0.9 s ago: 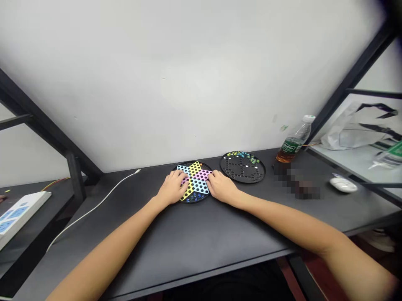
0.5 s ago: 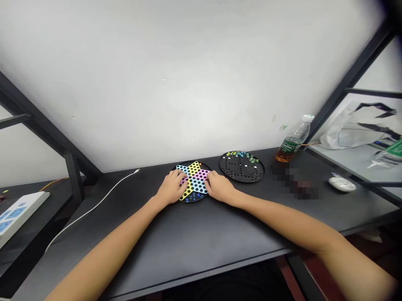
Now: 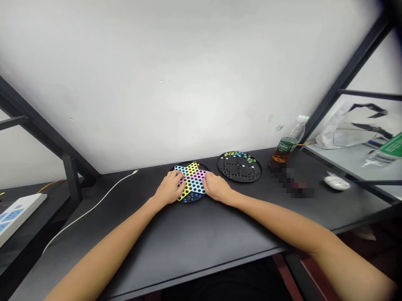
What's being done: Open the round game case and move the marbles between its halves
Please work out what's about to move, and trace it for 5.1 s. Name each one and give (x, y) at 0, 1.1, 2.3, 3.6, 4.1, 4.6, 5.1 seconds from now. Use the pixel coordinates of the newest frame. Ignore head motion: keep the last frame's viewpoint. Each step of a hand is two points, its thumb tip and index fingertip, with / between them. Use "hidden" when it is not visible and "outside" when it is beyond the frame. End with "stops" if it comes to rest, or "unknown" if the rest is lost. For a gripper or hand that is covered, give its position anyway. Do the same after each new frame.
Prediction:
right hand: (204, 180)/(206, 180) (203, 180)/(205, 185) (204, 181)/(207, 188) (231, 155)/(235, 158) (230, 158)/(233, 158) (234, 156)/(238, 155) (211, 174)/(213, 176)

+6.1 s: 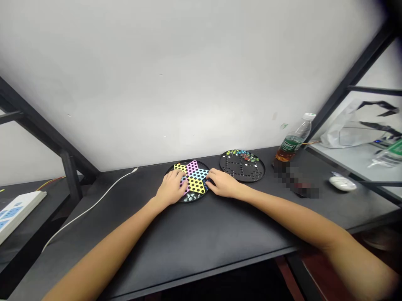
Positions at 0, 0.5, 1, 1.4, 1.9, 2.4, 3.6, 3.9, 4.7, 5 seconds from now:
right hand: (207, 183)/(207, 181) (203, 182)/(206, 181) (203, 182)/(205, 182) (204, 182)/(206, 183) (200, 185)/(204, 185) (201, 184)/(204, 186) (198, 183)/(203, 184) (203, 172)/(208, 180) (227, 157)/(231, 159) (227, 157)/(231, 154)

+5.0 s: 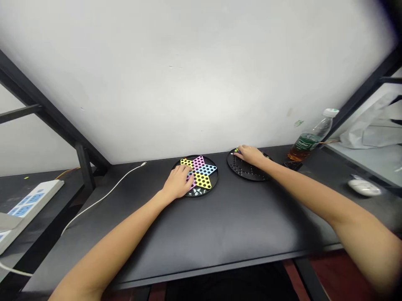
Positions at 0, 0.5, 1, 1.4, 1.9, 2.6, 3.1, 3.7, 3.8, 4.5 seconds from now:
left hand: (192, 176)/(193, 172) (192, 175)/(193, 173) (190, 175)/(187, 178) (199, 184)/(201, 174) (196, 182)/(201, 174) (196, 182)/(201, 174) (196, 182)/(200, 174) (182, 169)/(184, 165) (176, 167)/(178, 167) (175, 169)/(179, 170)
right hand: (235, 154)/(239, 151) (236, 150)/(238, 149) (209, 192)/(207, 188) (216, 174)/(215, 174) (215, 175)/(216, 175) (212, 174)/(214, 179) (209, 177)/(212, 182) (214, 166)/(216, 178) (217, 161)/(219, 174) (214, 167)/(219, 178)

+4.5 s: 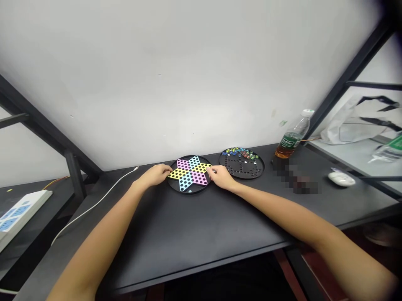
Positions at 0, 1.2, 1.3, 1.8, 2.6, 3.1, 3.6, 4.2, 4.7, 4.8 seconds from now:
left hand: (169, 172)/(173, 173) (170, 171)/(170, 174) (171, 170)/(170, 172) (189, 168)/(189, 169) (203, 174)/(201, 171) (186, 170)/(186, 165) (176, 166)/(176, 162) (163, 179)/(163, 171) stops
right hand: (206, 168)/(212, 178) (224, 157)/(228, 162) (230, 155)/(234, 159) (231, 157)/(234, 156) (201, 177)/(200, 176) (235, 157)/(235, 157) (247, 165)/(250, 162) (224, 179)/(223, 176) (217, 194)/(213, 180) (217, 196)/(214, 180)

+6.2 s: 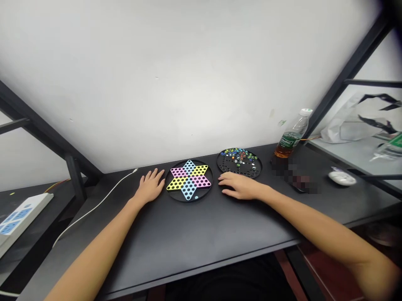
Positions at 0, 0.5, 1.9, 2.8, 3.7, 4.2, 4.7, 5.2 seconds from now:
handful of white glass marbles: hidden (253, 165) (254, 154) (254, 155) (246, 148) (245, 148) stops
right hand: (223, 192)/(218, 186) (252, 168)/(253, 169) (250, 150)/(252, 154) (248, 149)/(250, 149) (242, 145)/(245, 146) (231, 155)/(237, 156) (232, 153)/(235, 154) (239, 141)/(241, 144)

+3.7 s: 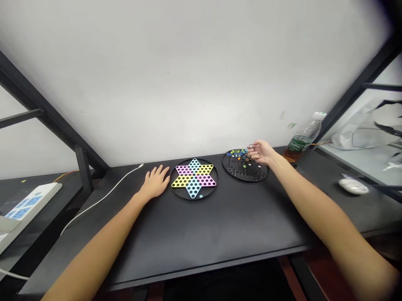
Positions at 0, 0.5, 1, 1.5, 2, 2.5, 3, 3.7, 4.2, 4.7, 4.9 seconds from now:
handful of white glass marbles: (253, 149) (252, 149) (251, 150) (249, 150) (244, 152) (237, 153) hidden hidden (201, 194) stops
right hand: (249, 146)/(252, 147) (237, 155)/(243, 157) (238, 154)/(242, 155) (246, 142)/(248, 145) (228, 157)/(232, 159) (231, 147)/(232, 150) (216, 158)/(223, 164) (194, 189)/(200, 188) (197, 189)/(200, 188) (192, 195)/(199, 194) (190, 195)/(198, 195)

